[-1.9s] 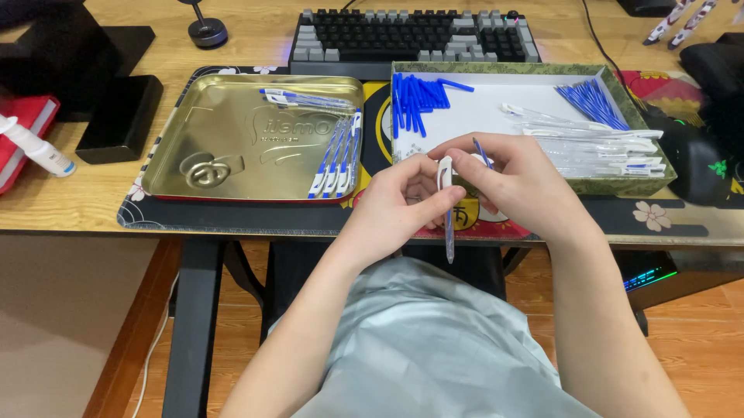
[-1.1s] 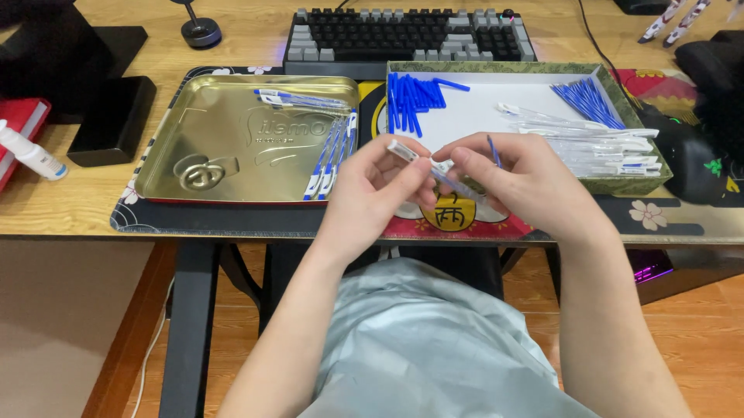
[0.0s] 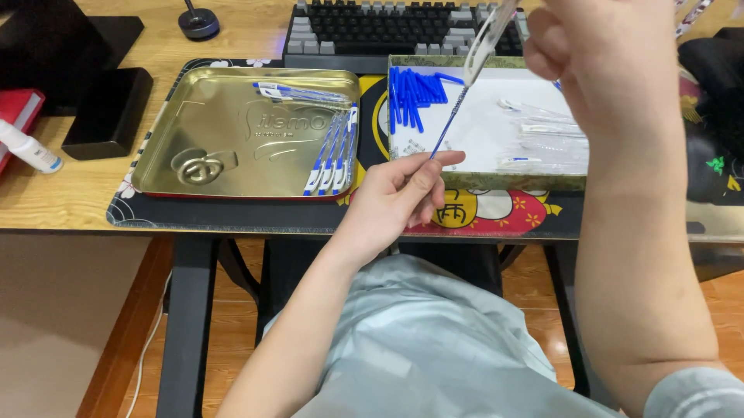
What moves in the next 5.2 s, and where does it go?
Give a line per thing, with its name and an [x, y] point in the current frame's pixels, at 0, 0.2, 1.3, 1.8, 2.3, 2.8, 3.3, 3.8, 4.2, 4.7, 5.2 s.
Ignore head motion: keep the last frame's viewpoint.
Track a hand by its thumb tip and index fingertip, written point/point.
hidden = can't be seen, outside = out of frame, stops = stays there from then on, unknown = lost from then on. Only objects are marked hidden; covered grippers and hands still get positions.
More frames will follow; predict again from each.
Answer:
blue ink refill: hidden hidden [445, 141] [451, 105] [499, 88] [576, 78] [573, 73] [573, 73] [572, 76] [592, 87] [586, 103]
clear pen barrel with white clip: [493, 33] [476, 55] [421, 129] [432, 88] [470, 57] [591, 71] [591, 67] [581, 63] [576, 67] [581, 69] [590, 121]
blue ink refill: [450, 121] [450, 119] [410, 96] [410, 94] [446, 97] hidden hidden hidden hidden hidden hidden
left hand: [438, 162]/[452, 189] [437, 161]/[455, 177] [408, 145]/[447, 150] [410, 143]/[447, 154] [433, 156]/[462, 170] [442, 161]/[468, 176] [443, 164]/[468, 180] [446, 167]/[469, 185] [449, 171]/[471, 188] stops

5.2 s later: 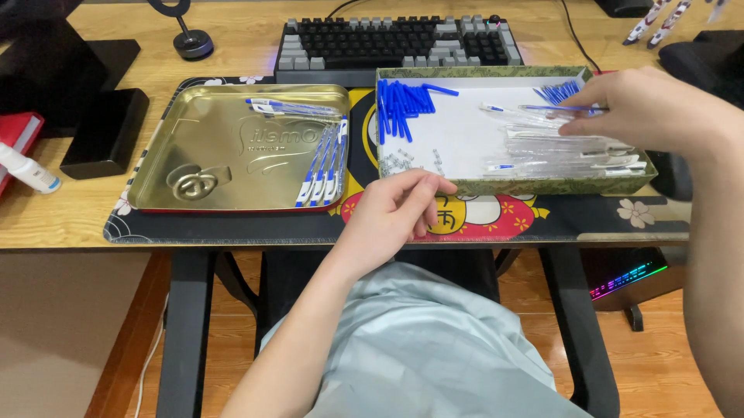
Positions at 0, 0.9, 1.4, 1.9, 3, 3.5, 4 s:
blue ink refill: [565, 109] [574, 113] [580, 110] [592, 83] [599, 118] [574, 53] [569, 136]
clear pen barrel with white clip: [313, 167] [313, 167] [313, 167] [313, 167] [295, 162] [337, 94] [395, 162]
left hand: [432, 181]/[455, 197] [435, 182]/[456, 199] [204, 146]/[200, 140] [247, 157]/[242, 161] [294, 171]/[291, 171] [346, 133]/[345, 121] [416, 165]/[412, 151]
right hand: [561, 133]/[566, 112] [566, 132]/[579, 137] [567, 122]/[577, 122] [567, 95]/[564, 119] [544, 112]/[525, 123] [540, 94]/[500, 106] [512, 118]/[480, 126]

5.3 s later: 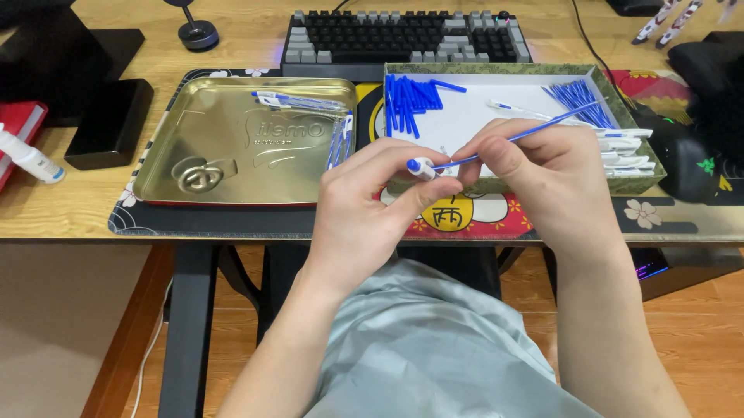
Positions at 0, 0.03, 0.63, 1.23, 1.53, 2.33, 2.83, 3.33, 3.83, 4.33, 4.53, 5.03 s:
blue ink refill: [517, 136] [518, 137] [541, 113] [556, 100] [592, 77] [390, 91] [433, 89] [530, 102] [545, 8] [504, 47] [553, 16] [422, 136]
clear pen barrel with white clip: [425, 170] [427, 173] [426, 180] [441, 193] [443, 225] [439, 227] [432, 210] [432, 131] [470, 54] [481, 75] [524, 61] [415, 137]
blue pen plunger: [413, 166] [417, 169] [421, 130] [481, 143] [502, 122] hidden hidden hidden hidden hidden hidden hidden
blue ink refill: hidden hidden hidden hidden hidden hidden hidden hidden [448, 154] [442, 121] [457, 122] [481, 142]
left hand: [454, 184]/[443, 164] [456, 185]/[444, 166] [450, 171]/[438, 169] [465, 192]/[455, 196] [469, 200]/[463, 229] [458, 204]/[461, 218] [437, 180]/[451, 165] [376, 134]/[389, 130] [450, 193]/[460, 198] [443, 181]/[454, 190] [449, 187]/[458, 202] [456, 205]/[467, 205]
right hand: [477, 139]/[459, 164] [480, 141]/[462, 167] [503, 110]/[457, 116] [490, 132]/[478, 138] [524, 103]/[505, 104] [398, 116]/[388, 111] [417, 109]/[406, 118] [477, 140]/[462, 118] [471, 35]/[472, 39] [441, 68]/[426, 85] [472, 36]/[459, 51] [412, 169]/[416, 169]

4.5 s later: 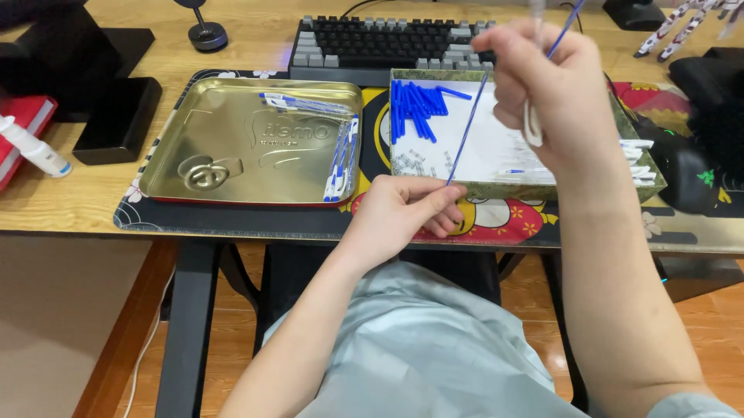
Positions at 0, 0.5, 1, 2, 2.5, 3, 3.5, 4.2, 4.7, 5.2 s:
blue ink refill: [565, 28] [431, 140] [427, 141] [564, 71] [624, 91] [601, 97] [589, 120] [588, 125] [612, 99] [579, 121]
clear pen barrel with white clip: [535, 70] [424, 141] [420, 146] [558, 57] [628, 90] [601, 90] [579, 136] [580, 144] hidden hidden
blue ink refill: [467, 128] [490, 147] [488, 143] [501, 56] hidden hidden hidden hidden hidden hidden
clear pen barrel with white clip: [337, 164] [337, 164] [337, 164] [337, 164] [337, 164] [337, 164] [337, 164] [337, 164] [337, 164] [320, 159]
left hand: [458, 191]/[466, 205] [464, 208]/[474, 208] [466, 207]/[474, 213] [448, 177]/[468, 174] [450, 181]/[470, 187] [451, 183]/[470, 192] [452, 183]/[471, 191] [450, 183]/[471, 190] [332, 143]/[333, 126] [342, 153]/[345, 160]
right hand: [486, 44]/[473, 58] [420, 172]/[424, 172] [421, 177]/[423, 176] [524, 96]/[531, 116] [602, 119]/[636, 125] [599, 106]/[632, 130] [577, 149]/[591, 144] [578, 148]/[577, 150] [570, 121]/[547, 131] [545, 142]/[520, 155]

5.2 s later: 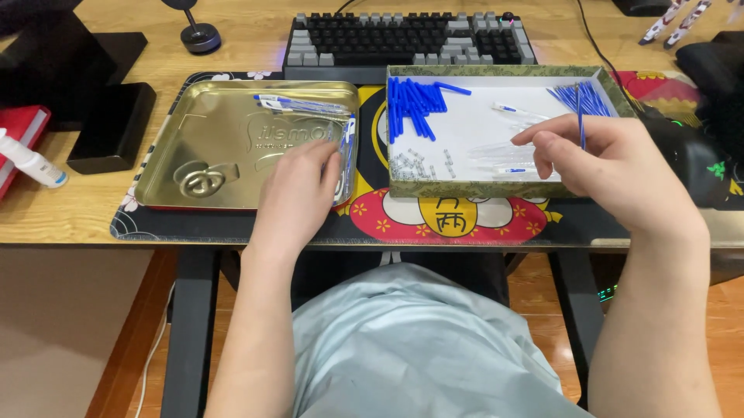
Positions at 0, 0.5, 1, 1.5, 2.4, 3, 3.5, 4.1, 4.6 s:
blue ink refill: [580, 117] [564, 123] [536, 129] [574, 111] [517, 111] [518, 142] [521, 139] [514, 150] [510, 151]
clear pen barrel with white clip: [314, 162] [297, 158] [336, 110] [438, 146] [417, 174] [440, 172] [441, 176] [433, 167] [432, 165]
blue pen plunger: hidden hidden hidden [368, 166] [382, 104] [384, 128] [395, 128] [384, 126] [391, 133]
left hand: [335, 156]/[339, 163] [300, 165]/[296, 144] [320, 136]/[327, 109] [403, 161]/[414, 137] [408, 142]/[417, 127] [426, 155]/[431, 138] [433, 157]/[435, 134] [422, 151]/[426, 128] [429, 158]/[429, 135]
right hand: [545, 140]/[519, 154] [531, 143]/[529, 178] [506, 142]/[481, 151] [502, 125]/[489, 125] [490, 130]/[459, 155] [475, 136]/[442, 161] [482, 132]/[452, 157] [470, 144]/[442, 150] [464, 147]/[436, 152]

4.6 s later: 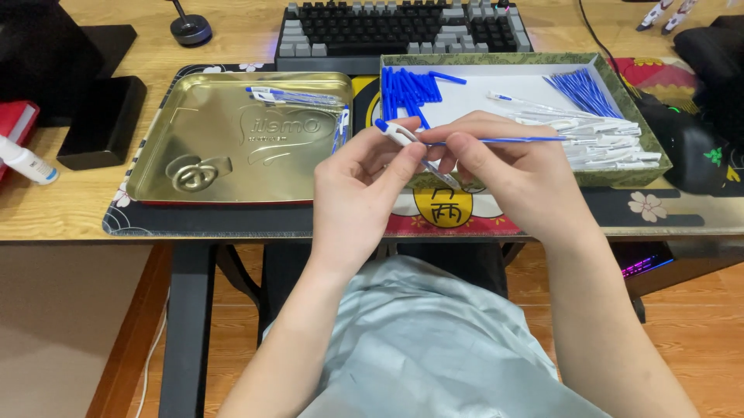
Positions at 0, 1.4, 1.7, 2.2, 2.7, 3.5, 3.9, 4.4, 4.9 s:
blue ink refill: [500, 140] [498, 117] [541, 103] [568, 55] [390, 56] [423, 81] [483, 90] [501, 7] hidden
clear pen barrel with white clip: [421, 156] [436, 191] [443, 201] [445, 217] [444, 219] [401, 173] [380, 103] [428, 59] [503, 9]
blue pen plunger: [380, 124] [447, 131] [470, 130] [491, 77] hidden hidden hidden hidden hidden
blue ink refill: hidden hidden hidden hidden hidden hidden hidden [418, 137] [427, 93]
left hand: [419, 149]/[419, 126] [455, 176]/[450, 156] [462, 186]/[459, 171] [456, 195]/[469, 183] [456, 198]/[469, 190] [395, 142]/[396, 111] [317, 105]/[317, 95] [423, 159]/[430, 162] [423, 159]/[429, 162]
right hand: [453, 137]/[426, 143] [445, 138]/[431, 146] [477, 118]/[454, 130] [498, 79]/[495, 76] [413, 68]/[409, 67] [396, 95]/[410, 123] [429, 118]/[412, 108] [435, 27]/[428, 35] outside

